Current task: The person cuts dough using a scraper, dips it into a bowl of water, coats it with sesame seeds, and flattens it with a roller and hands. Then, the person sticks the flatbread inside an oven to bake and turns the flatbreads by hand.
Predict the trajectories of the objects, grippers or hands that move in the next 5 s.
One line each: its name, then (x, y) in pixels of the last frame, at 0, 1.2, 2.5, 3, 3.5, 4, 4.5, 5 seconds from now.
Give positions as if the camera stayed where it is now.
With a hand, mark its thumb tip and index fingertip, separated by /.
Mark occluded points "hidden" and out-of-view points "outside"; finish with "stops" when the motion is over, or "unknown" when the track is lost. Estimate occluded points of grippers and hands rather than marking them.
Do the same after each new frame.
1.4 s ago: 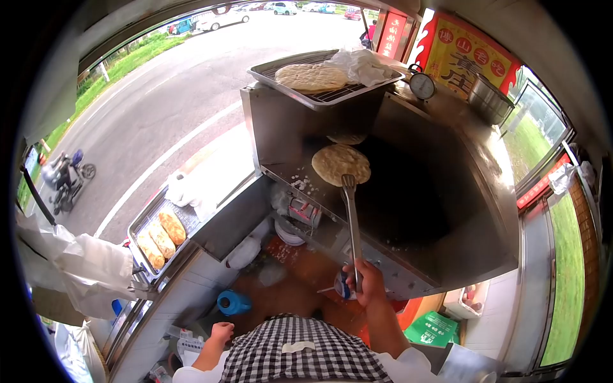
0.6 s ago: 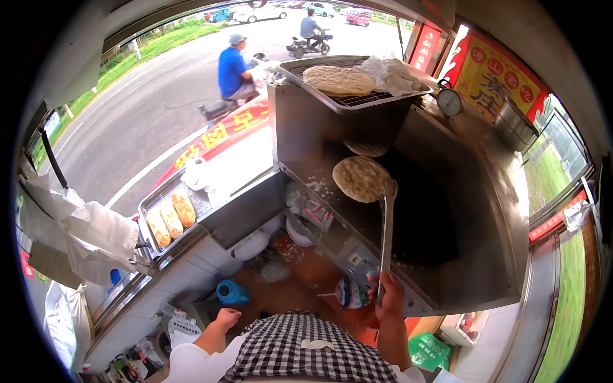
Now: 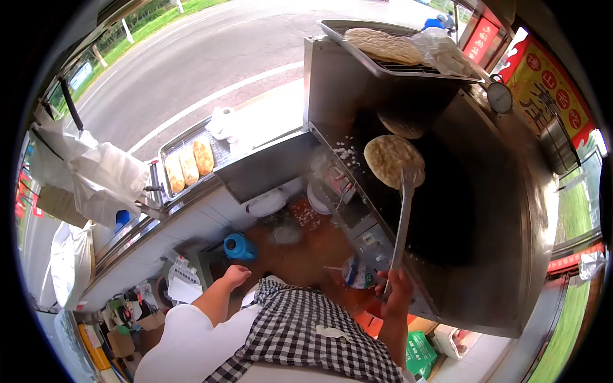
metal tongs: (402, 230) (360, 272) outside stops
round baked flatbread: (394, 161) (413, 192) stops
left hand: (250, 273)/(249, 273) (225, 260)/(224, 260) (259, 286)/(261, 283) (251, 279)/(251, 280) (244, 269)/(245, 267) (255, 269)/(256, 268) (247, 300)/(245, 300) (275, 336)/(270, 337)
right hand: (393, 270)/(388, 268) (324, 324)/(334, 321) outside outside outside outside outside outside

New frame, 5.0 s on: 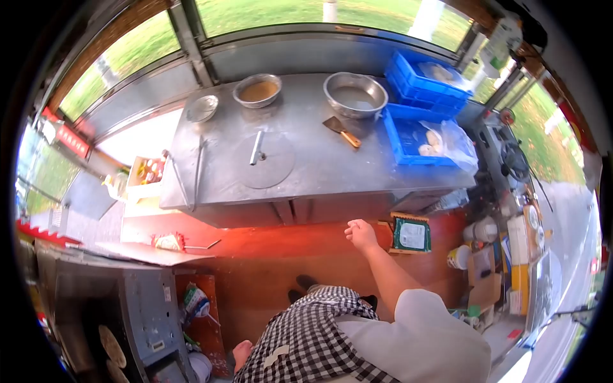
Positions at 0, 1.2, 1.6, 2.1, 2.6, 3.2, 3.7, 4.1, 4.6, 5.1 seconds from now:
wooden-handled scraper: (342, 132) (342, 132) (342, 132) (341, 130) (341, 140) (361, 109) (392, 103) (448, 126) (462, 140) (458, 140)
left hand: (247, 342)/(250, 345) (315, 215)/(313, 209) (330, 177)/(325, 171) (313, 162)/(310, 156) (319, 157)/(313, 152) (350, 157)/(341, 152) (361, 139)/(356, 135) (410, 129)/(409, 123) (447, 153)/(445, 148) (462, 161)/(461, 154)
right hand: (351, 224)/(348, 224) (444, 188)/(441, 195) (420, 157)/(417, 162) (354, 135)/(361, 128) (359, 132)/(361, 132) (374, 102)/(372, 101) (407, 99)/(405, 98) (462, 122)/(460, 120) (469, 133)/(469, 131) (469, 134)/(468, 131)

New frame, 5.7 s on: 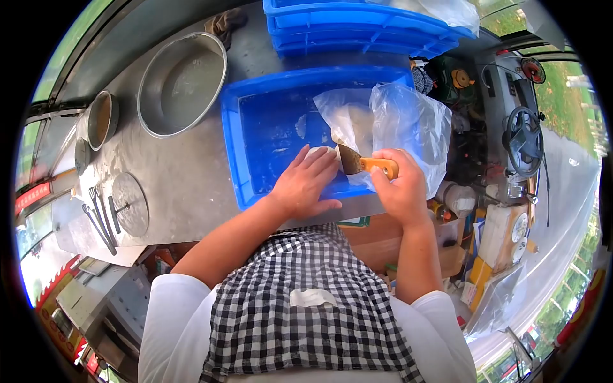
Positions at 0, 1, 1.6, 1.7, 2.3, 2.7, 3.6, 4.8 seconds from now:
wooden-handled scraper: (363, 164) (352, 165) (364, 158) (364, 158) (356, 160) (341, 165) (340, 168) (322, 155)
piece of white dough: (322, 161) (320, 161) (320, 163) (320, 164) (315, 167) (312, 168) (314, 168) (255, 151)
left hand: (336, 201)/(336, 162) (333, 200)/(331, 163) (331, 202)/(328, 164) (328, 202)/(322, 161) (320, 209)/(297, 166) (321, 204)/(293, 161) (308, 184)/(297, 162) (246, 139)/(254, 132)
right hand: (378, 169)/(380, 156) (362, 172)/(364, 159) (379, 156)/(377, 150) (382, 157)/(380, 151) (372, 160)/(371, 155) (360, 163)/(358, 158) (355, 167)/(357, 161) (353, 166)/(352, 154)

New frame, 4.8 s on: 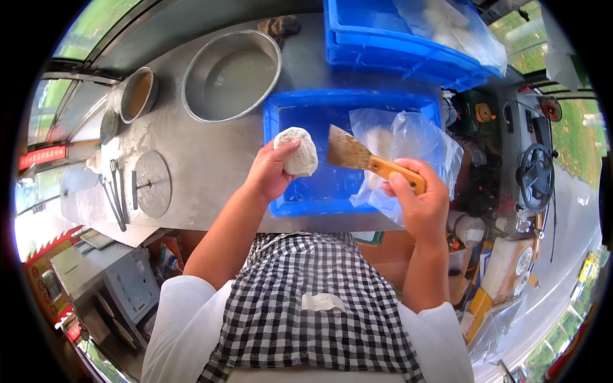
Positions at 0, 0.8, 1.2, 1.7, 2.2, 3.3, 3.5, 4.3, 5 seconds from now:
wooden-handled scraper: (371, 162) (317, 152) (282, 90) (257, 77) (254, 83) (202, 125) (198, 134) (231, 146) (204, 148)
piece of white dough: (296, 152) (231, 85) (232, 80) (232, 82) (238, 84) (175, 154) (178, 157) (176, 160) (174, 160)
left hand: (297, 138)/(301, 134) (233, 95)/(229, 72) (228, 86)/(218, 72) (232, 85)/(222, 77) (237, 78)/(231, 80) (182, 147)/(169, 135) (183, 148)/(170, 135) (196, 167)/(189, 146) (114, 181)/(107, 175)
right hand: (396, 175)/(395, 165) (329, 160)/(334, 153) (285, 86)/(290, 83) (256, 66)/(263, 67) (251, 72)/(256, 73) (191, 124)/(198, 120) (187, 133)/(192, 130) (226, 149)/(233, 145) (167, 164)/(169, 139)

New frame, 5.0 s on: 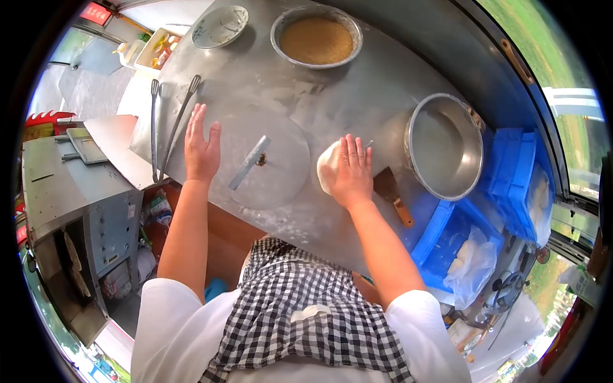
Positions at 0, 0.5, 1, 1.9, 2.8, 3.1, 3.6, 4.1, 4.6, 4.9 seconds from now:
left hand: (216, 123)/(205, 103) (229, 131)/(220, 114) stops
right hand: (324, 165)/(345, 138) (316, 154)/(326, 139) (345, 125)/(329, 126) (354, 61)/(335, 67) (354, 148)/(336, 150) (369, 163)/(350, 164) (407, 190)/(389, 187) (417, 204)/(401, 200) (408, 202)/(392, 200) (403, 200)/(389, 198)

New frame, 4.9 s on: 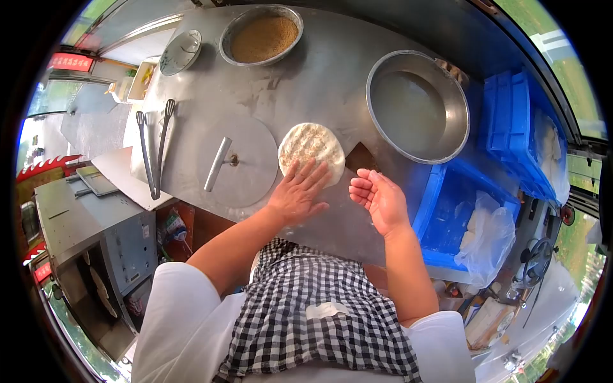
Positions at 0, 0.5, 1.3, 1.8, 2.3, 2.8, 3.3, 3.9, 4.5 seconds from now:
left hand: (325, 200)/(328, 168) (316, 166)/(295, 129) (304, 165)/(299, 133) (294, 197)/(290, 161) (329, 207)/(336, 171) (340, 175)/(343, 141) (325, 158)/(317, 124) (297, 197)/(294, 164) (216, 165)/(202, 147)
right hand: (374, 172)/(360, 173) (360, 164)/(347, 167) (336, 135)/(323, 138) (346, 145)/(338, 146) (369, 142)/(361, 140) (375, 146)/(368, 145) (359, 142)/(352, 145) (333, 133)/(322, 138) (359, 123)/(356, 119)

